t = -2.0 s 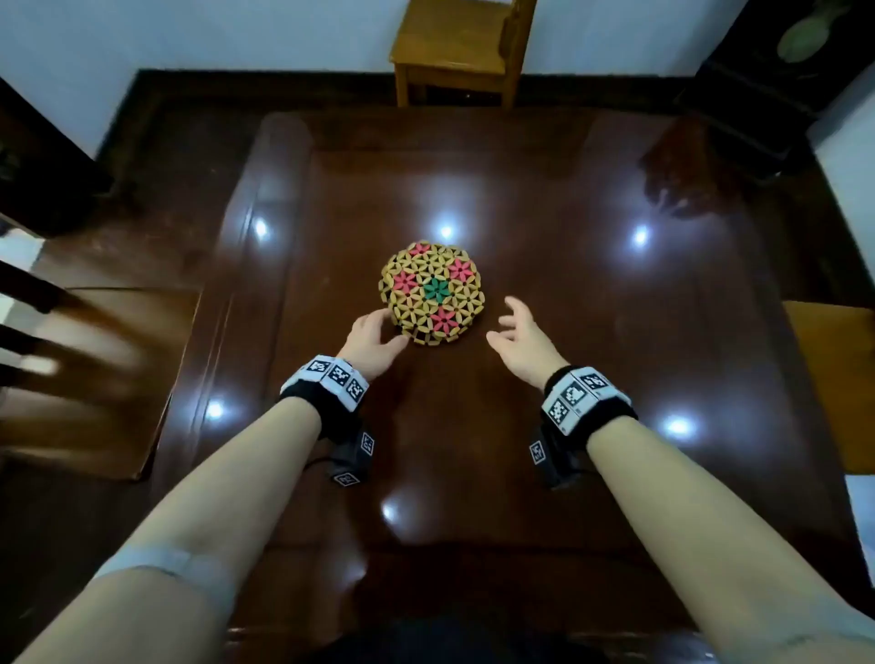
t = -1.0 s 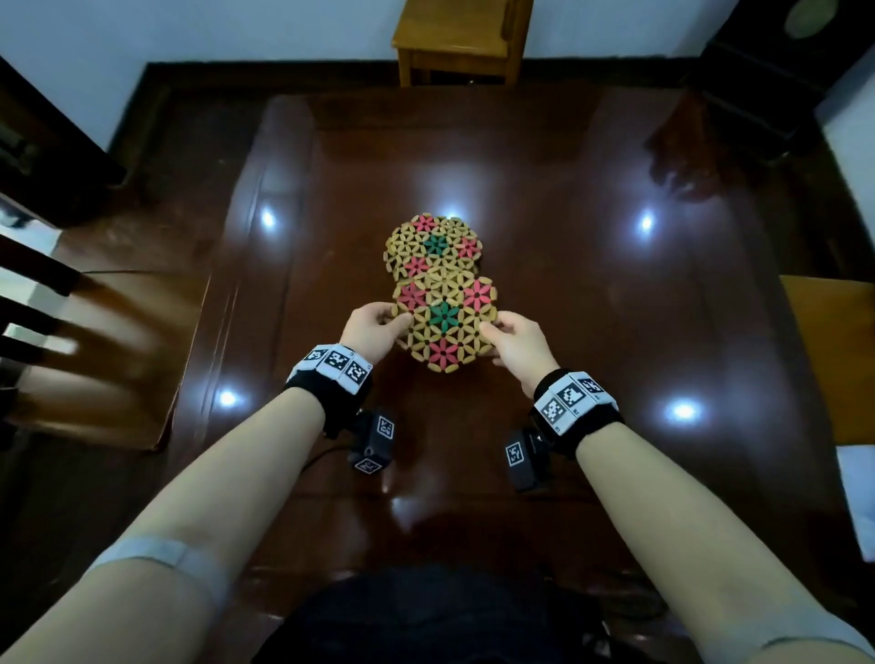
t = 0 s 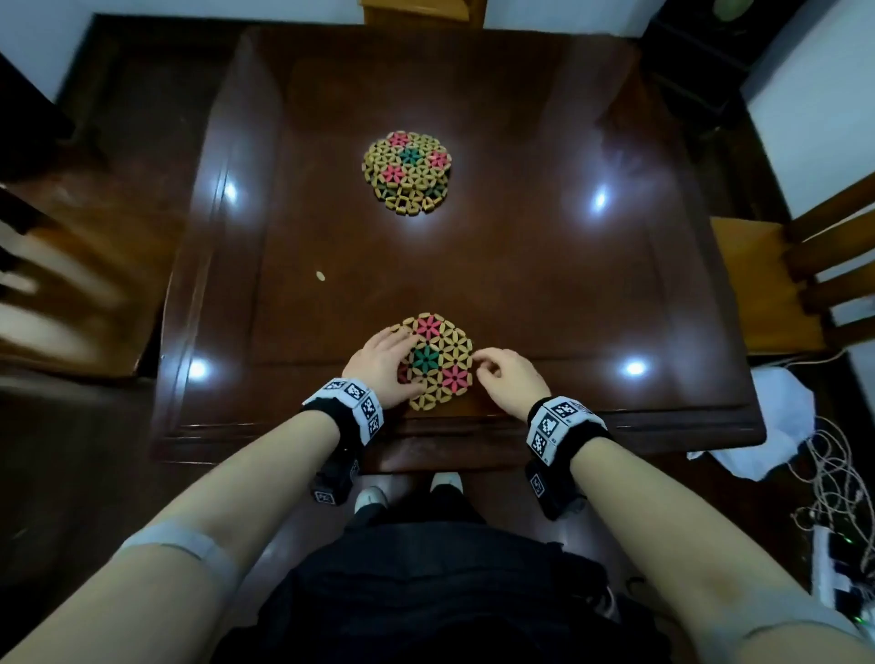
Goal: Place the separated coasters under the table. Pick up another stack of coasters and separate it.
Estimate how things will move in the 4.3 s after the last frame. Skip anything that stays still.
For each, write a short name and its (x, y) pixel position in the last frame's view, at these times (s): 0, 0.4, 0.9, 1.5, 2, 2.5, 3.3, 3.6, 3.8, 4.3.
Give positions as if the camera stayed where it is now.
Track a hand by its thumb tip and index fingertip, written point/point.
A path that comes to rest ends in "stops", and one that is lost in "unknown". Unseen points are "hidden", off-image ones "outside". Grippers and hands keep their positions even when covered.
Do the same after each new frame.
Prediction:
round bamboo coaster with green center and pink flowers: (428, 360) (433, 367) (460, 371) stops
left hand: (427, 386)/(414, 331) (414, 401)/(429, 348) (441, 403)/(459, 351) (447, 398)/(452, 345) (448, 400)/(452, 347) (447, 400)/(454, 347) (316, 346)/(324, 324) (193, 358)/(211, 341) (164, 361)/(184, 349) (198, 301)/(213, 302)
right hand: (481, 367)/(470, 359) (471, 389)/(452, 377) (483, 394)/(481, 379) (485, 399)/(487, 352) (484, 401)/(487, 353) (484, 405)/(487, 356) (402, 372)/(402, 344) (253, 396)/(261, 367) (222, 400)/(233, 385) (280, 352)/(281, 352)

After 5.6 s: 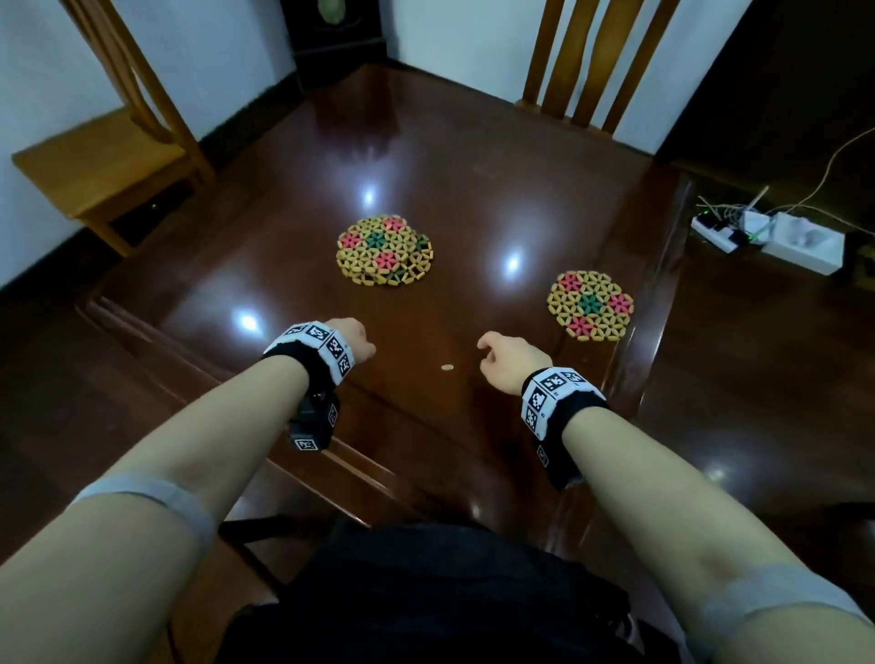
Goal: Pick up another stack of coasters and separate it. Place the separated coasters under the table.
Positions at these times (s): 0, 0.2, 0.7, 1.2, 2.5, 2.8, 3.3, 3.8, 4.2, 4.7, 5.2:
round bamboo coaster with green center and pink flowers: (376, 242) (376, 242) (376, 239) (371, 234) (345, 377) (343, 377) (335, 373) (330, 377) (330, 375) (328, 374) (322, 374)
left hand: (371, 345)/(359, 345) (366, 292)/(357, 278) (352, 244)/(341, 234) (354, 249)/(353, 232) (311, 362)/(313, 335) (318, 392)/(342, 347) (307, 386)/(335, 344) (301, 389)/(329, 348) (301, 388)/(327, 349) (300, 387)/(327, 347) (297, 314)/(310, 302)
right hand: (485, 357)/(478, 344) (452, 313)/(453, 305) (385, 267)/(406, 246) (383, 234)/(388, 248) (374, 378)/(403, 355) (356, 408)/(369, 370) (346, 404)/(361, 368) (340, 409)/(356, 374) (340, 407)/(356, 371) (341, 405)/(356, 370) (355, 352)/(364, 340)

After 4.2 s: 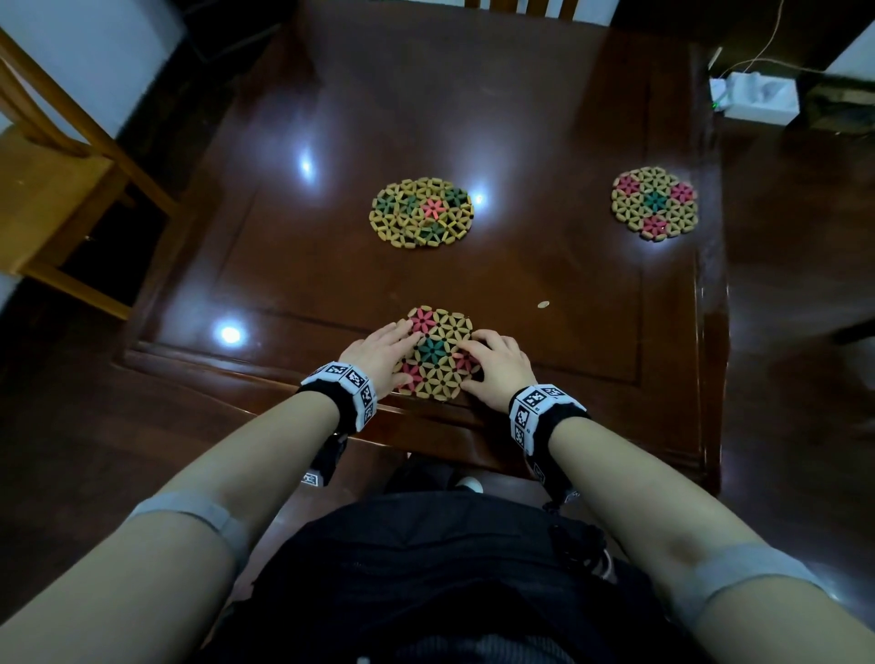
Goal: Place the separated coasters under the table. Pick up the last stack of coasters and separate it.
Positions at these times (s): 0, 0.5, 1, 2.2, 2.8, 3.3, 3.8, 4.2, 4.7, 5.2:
round bamboo coaster with pink center and green flowers: (432, 211) (432, 211) (432, 211) (394, 205) (250, 243) (79, 226) (88, 189) (150, 174) (155, 131) (244, 140)
left hand: (411, 374)/(419, 326) (410, 373)/(418, 325) (379, 299)/(381, 284) (370, 199)/(355, 193) (231, 235)/(227, 236) (62, 214)/(54, 214) (70, 166)/(84, 168) (135, 146)/(144, 145) (147, 100)/(156, 105) (249, 110)/(251, 109)
right hand: (462, 379)/(459, 340) (461, 378)/(458, 338) (460, 319)/(456, 306) (416, 206)/(417, 199) (283, 236)/(290, 239) (115, 222)/(139, 225) (123, 190)/(134, 190) (174, 191)/(200, 195) (174, 146)/(191, 151) (253, 164)/(264, 171)

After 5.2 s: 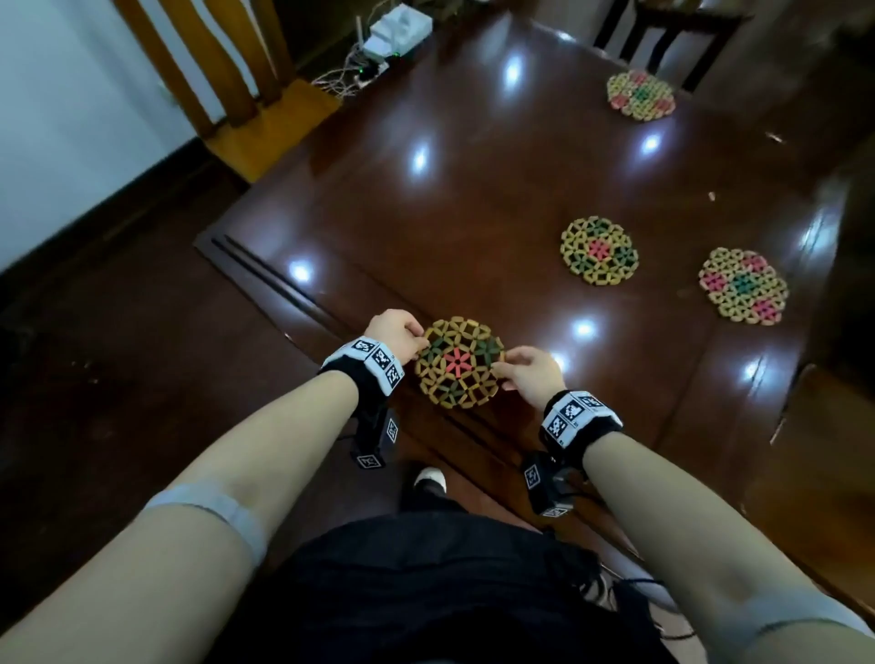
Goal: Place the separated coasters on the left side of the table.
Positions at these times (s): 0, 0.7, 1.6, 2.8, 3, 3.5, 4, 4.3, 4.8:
round bamboo coaster with pink center and green flowers: (458, 363) (462, 355) (456, 351) (442, 343) (438, 340) stops
left hand: (427, 341)/(424, 338) (438, 360)/(468, 324) (430, 351)/(470, 327) (412, 333)/(448, 300) (408, 329)/(444, 296) (401, 328)/(437, 294) (401, 330)/(436, 295) (402, 329)/(438, 294) (407, 325)/(442, 291)
right hand: (492, 365)/(498, 360) (475, 375)/(495, 352) (461, 374)/(486, 358) (449, 367)/(482, 347) (442, 365)/(476, 346) (435, 363)/(469, 343) (438, 364)/(472, 344) (439, 362)/(472, 343) (444, 359)/(475, 340)

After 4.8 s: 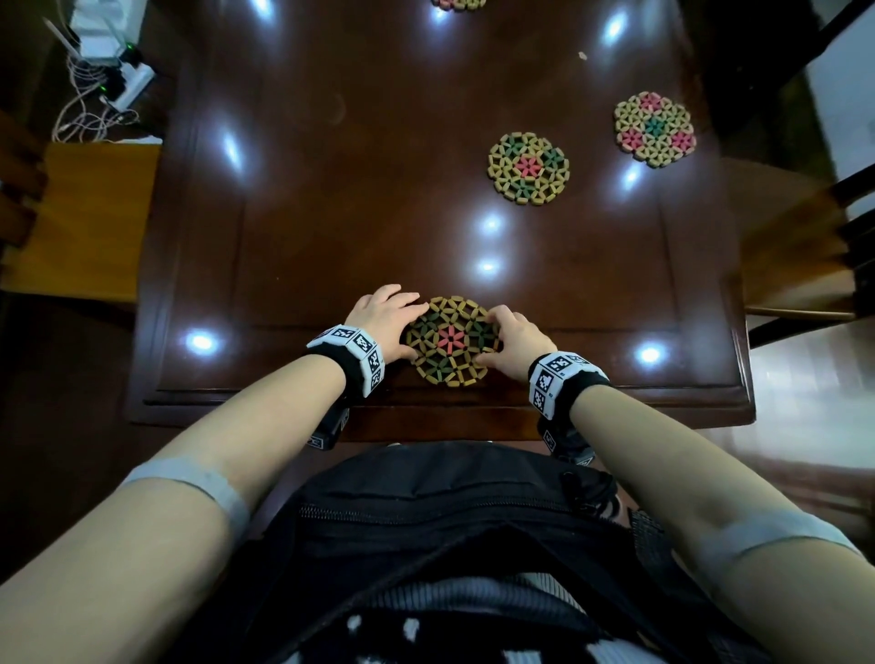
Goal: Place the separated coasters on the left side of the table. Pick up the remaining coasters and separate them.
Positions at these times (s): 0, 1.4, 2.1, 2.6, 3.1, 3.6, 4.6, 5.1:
round bamboo coaster with pink center and green flowers: (528, 167) (530, 153) (413, 199) (123, 332) (51, 274) (110, 193) (161, 112) (208, 92)
left hand: (421, 352)/(427, 298) (508, 182)/(482, 148) (396, 216)/(374, 218) (131, 312)/(123, 320) (80, 259)/(48, 277) (131, 192)/(142, 174) (191, 135)/(225, 107) (235, 118)/(263, 84)
right hand: (474, 359)/(486, 322) (534, 170)/(556, 163) (440, 200)/(443, 204) (203, 300)/(219, 302) (150, 259)/(165, 262) (180, 220)/(206, 213) (195, 167)/(237, 168) (232, 162)/(271, 156)

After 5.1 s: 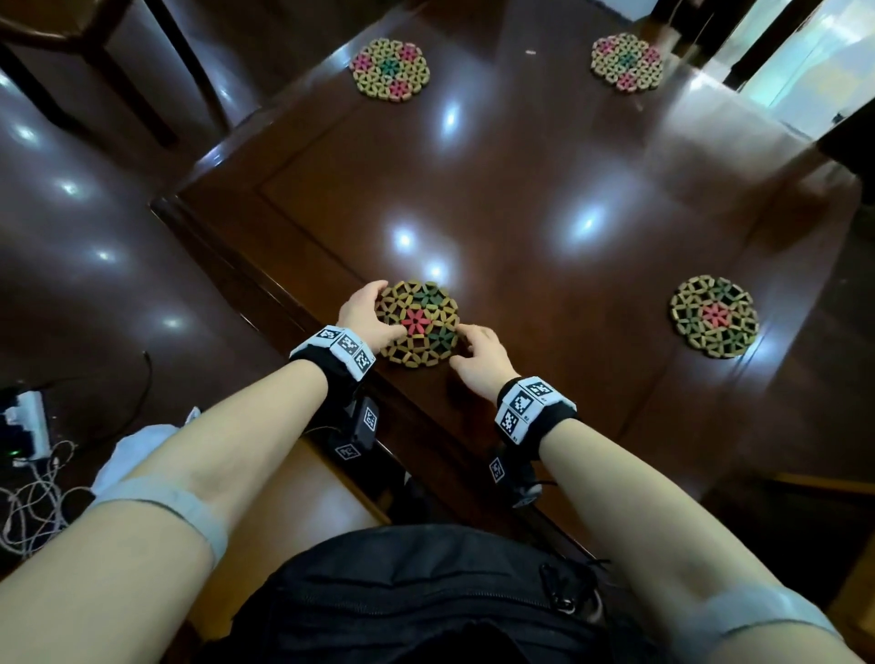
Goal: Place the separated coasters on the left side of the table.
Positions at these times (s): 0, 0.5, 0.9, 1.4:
left hand: (404, 327)/(383, 281) (386, 336)/(382, 294) (388, 351)/(385, 292) (345, 323)/(375, 302)
right hand: (452, 360)/(454, 327) (453, 357)/(435, 333) (448, 363)/(434, 340) (447, 360)/(432, 332)

